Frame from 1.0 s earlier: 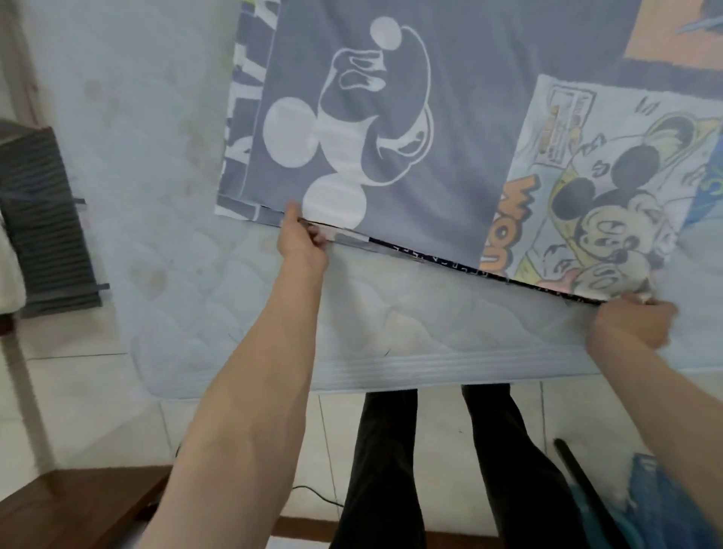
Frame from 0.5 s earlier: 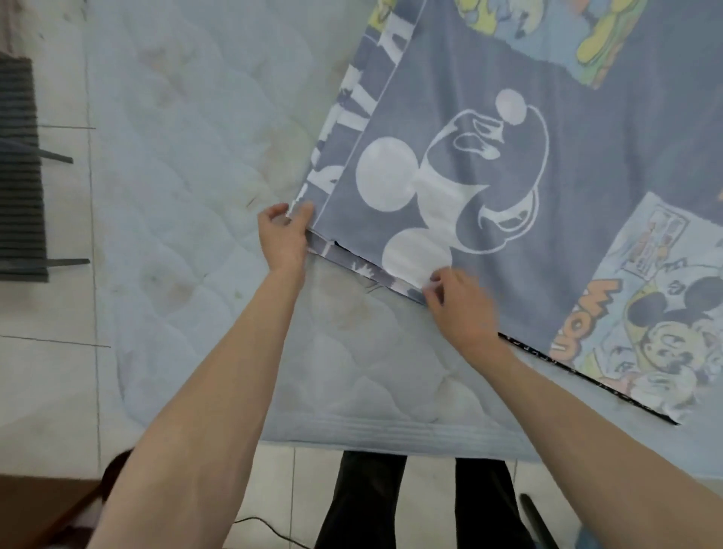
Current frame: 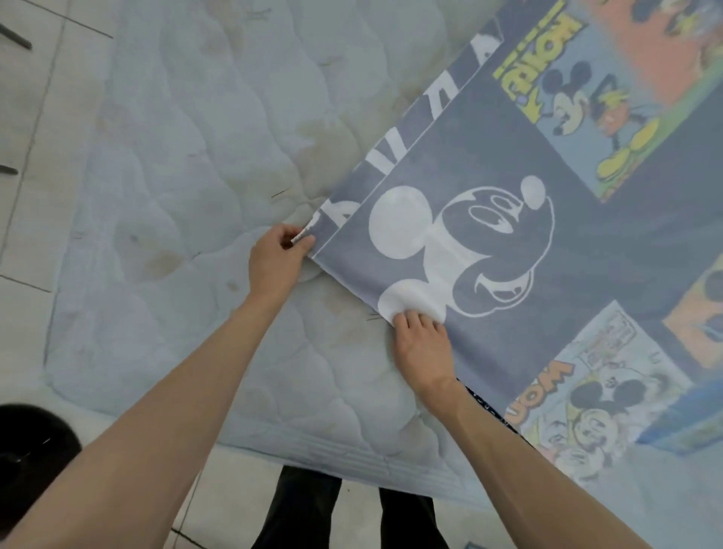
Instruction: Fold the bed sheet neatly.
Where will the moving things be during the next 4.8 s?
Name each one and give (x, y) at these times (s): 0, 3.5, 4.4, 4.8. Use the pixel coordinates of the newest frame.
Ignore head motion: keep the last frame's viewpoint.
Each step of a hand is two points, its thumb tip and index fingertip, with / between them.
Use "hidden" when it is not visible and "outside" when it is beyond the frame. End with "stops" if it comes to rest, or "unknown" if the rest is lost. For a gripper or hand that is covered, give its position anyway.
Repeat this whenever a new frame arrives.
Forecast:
grey-blue Mickey Mouse bed sheet: (565, 215) (486, 318) outside hidden
left hand: (310, 238)/(305, 237) (287, 270)/(280, 278) (316, 223)/(308, 213) unknown
right hand: (406, 344)/(406, 339) (543, 493)/(556, 487) outside unknown

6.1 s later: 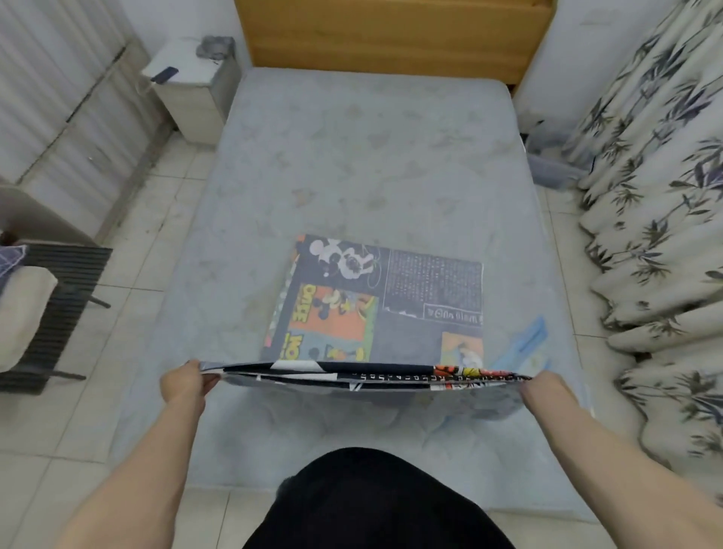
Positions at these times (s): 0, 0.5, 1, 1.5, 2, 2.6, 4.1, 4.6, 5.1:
grey-blue Mickey Mouse bed sheet: (378, 328) (374, 344) (372, 345) (375, 345) (384, 345) (390, 345) (382, 347) (370, 337) (363, 330)
left hand: (200, 366)/(203, 366) (272, 296)/(273, 297) (283, 277)/(287, 272) (316, 284)/(322, 269) (425, 301)/(421, 288) (414, 292)/(408, 287) (326, 279)/(315, 275) (298, 275)/(291, 272) (295, 270)/(290, 269)
right hand: (525, 385)/(526, 392) (488, 334)/(494, 341) (477, 305)/(473, 298) (474, 301)/(483, 294) (480, 307)/(485, 306) (476, 296)/(482, 300) unknown

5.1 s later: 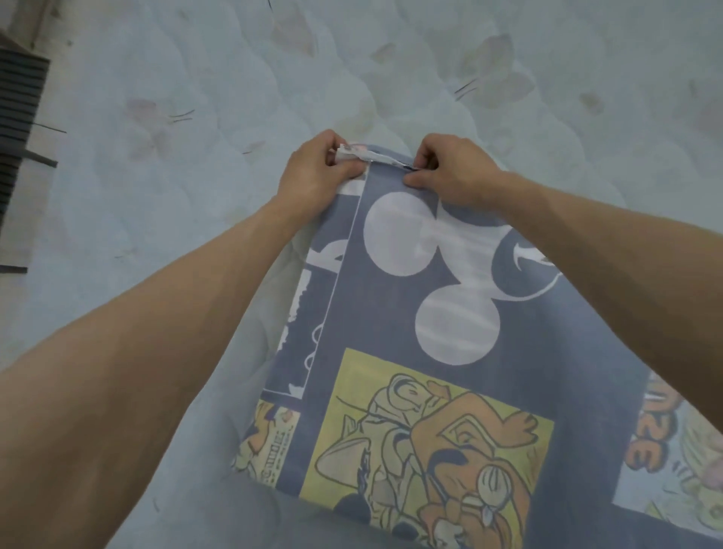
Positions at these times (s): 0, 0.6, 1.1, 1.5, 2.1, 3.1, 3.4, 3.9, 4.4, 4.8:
grey-blue Mickey Mouse bed sheet: (520, 368) (497, 382) (485, 368) (407, 373) (399, 383) (347, 420) hidden hidden hidden hidden
left hand: (362, 164)/(348, 160) (344, 178)/(322, 170) (286, 425)/(260, 406) (273, 449)/(252, 425) (263, 454)/(245, 439) (140, 410)/(105, 424) unknown
right hand: (406, 178)/(419, 169) (413, 177)/(419, 169) (348, 156)/(356, 137) (374, 138)/(359, 132) (360, 143)/(346, 139) outside unknown

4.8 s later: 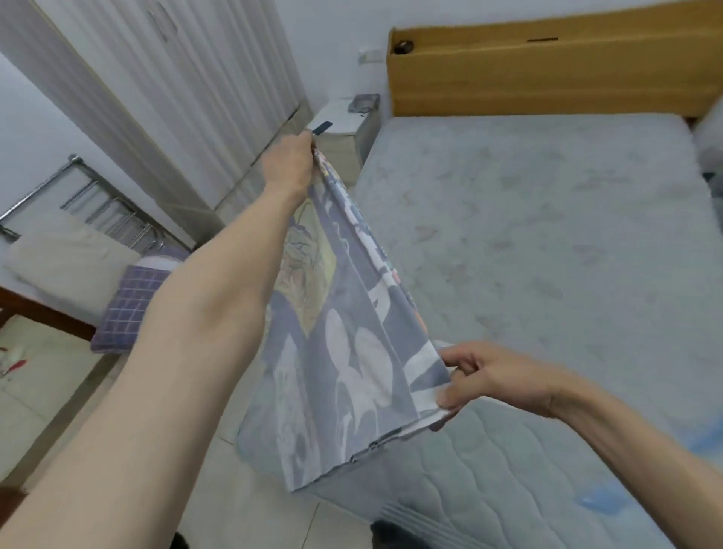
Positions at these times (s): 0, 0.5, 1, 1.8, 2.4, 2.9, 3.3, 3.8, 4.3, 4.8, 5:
grey-blue Mickey Mouse bed sheet: (339, 328) (537, 382) (537, 375) (577, 380) (552, 394) (557, 382) (557, 382) (570, 382) (563, 375) (486, 370) (471, 376)
left hand: (300, 154)/(306, 154) (561, 293)/(562, 290) (569, 288)/(554, 289) (617, 290)/(627, 288) (618, 310)/(623, 297) (551, 331)/(542, 314) (615, 352)/(615, 331) (628, 337)/(645, 324) (606, 300)/(605, 301) (464, 293)/(472, 293) (440, 304)/(439, 305)
right hand: (438, 401)/(410, 384) (640, 481)/(641, 483) (567, 460)/(567, 458) (699, 490)/(708, 501) (695, 480)/(694, 488) (556, 376)/(560, 358) (624, 386)/(644, 379) (679, 457)/(699, 463) (636, 444)/(647, 451) (446, 437)/(448, 428) (425, 445)/(426, 442)

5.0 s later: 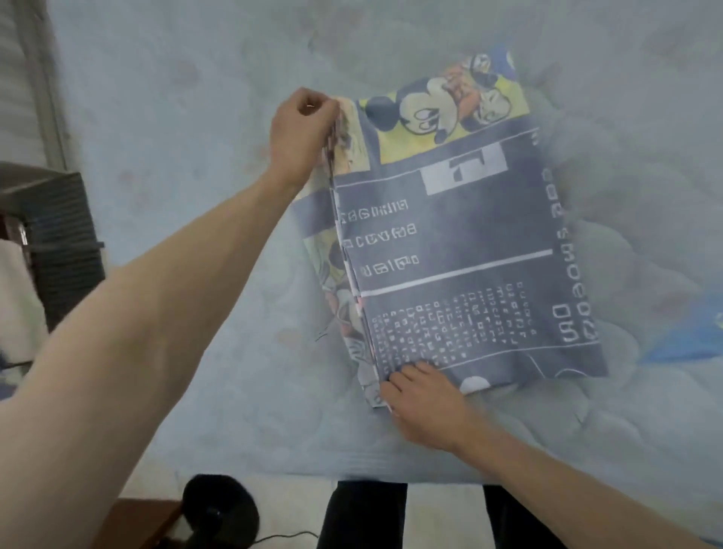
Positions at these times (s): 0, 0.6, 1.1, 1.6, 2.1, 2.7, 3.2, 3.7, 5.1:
grey-blue Mickey Mouse bed sheet: (446, 243) (433, 246) (432, 254) (423, 255) (411, 262) (407, 262) (409, 268) (420, 253) (420, 253)
left hand: (332, 114)/(332, 117) (290, 165)/(283, 157) (284, 175)/(282, 158) (278, 189)/(284, 170) (274, 176)/(263, 173) (280, 178)/(281, 176) (297, 172)/(281, 173) (360, 169)/(340, 139) (429, 379)/(416, 339)
right hand: (396, 409)/(396, 401) (394, 418)/(387, 405) (394, 415)/(385, 404) (395, 434)/(386, 424) (382, 202)/(381, 202) (442, 99)/(449, 88) (511, 88)/(485, 102) (427, 122)/(419, 86) (494, 349)/(508, 311)

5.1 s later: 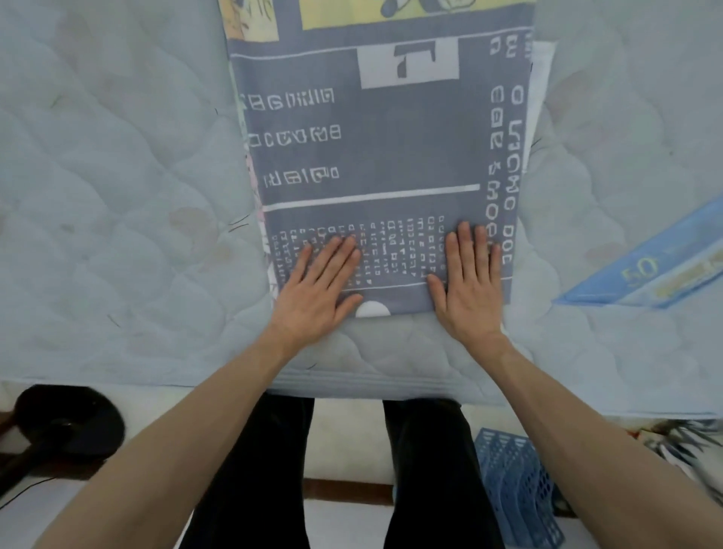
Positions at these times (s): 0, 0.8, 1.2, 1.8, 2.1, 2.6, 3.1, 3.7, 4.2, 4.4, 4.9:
grey-blue Mickey Mouse bed sheet: (384, 141) (384, 154) (381, 188) (379, 108) (374, 99) (383, 195) (376, 214) (374, 246) (375, 225) (379, 218) (376, 206)
left hand: (360, 295)/(355, 249) (299, 289)/(286, 281) (250, 301)/(233, 279) (261, 82)/(259, 83) (245, 66)/(245, 53) (228, 361)/(257, 352) (257, 303)/(292, 247) (262, 310)/(284, 280) (270, 285)/(283, 241) (290, 267)/(298, 210) (282, 279)/(306, 229)
right hand: (434, 271)/(458, 233) (486, 274)/(490, 279) (504, 308)/(520, 276) (499, 75)/(503, 75) (514, 84)/(520, 73) (521, 365)/(493, 343) (485, 328)/(450, 287) (463, 313)/(445, 283) (465, 291)/(441, 271) (469, 293)/(442, 272) (463, 290)/(439, 255)

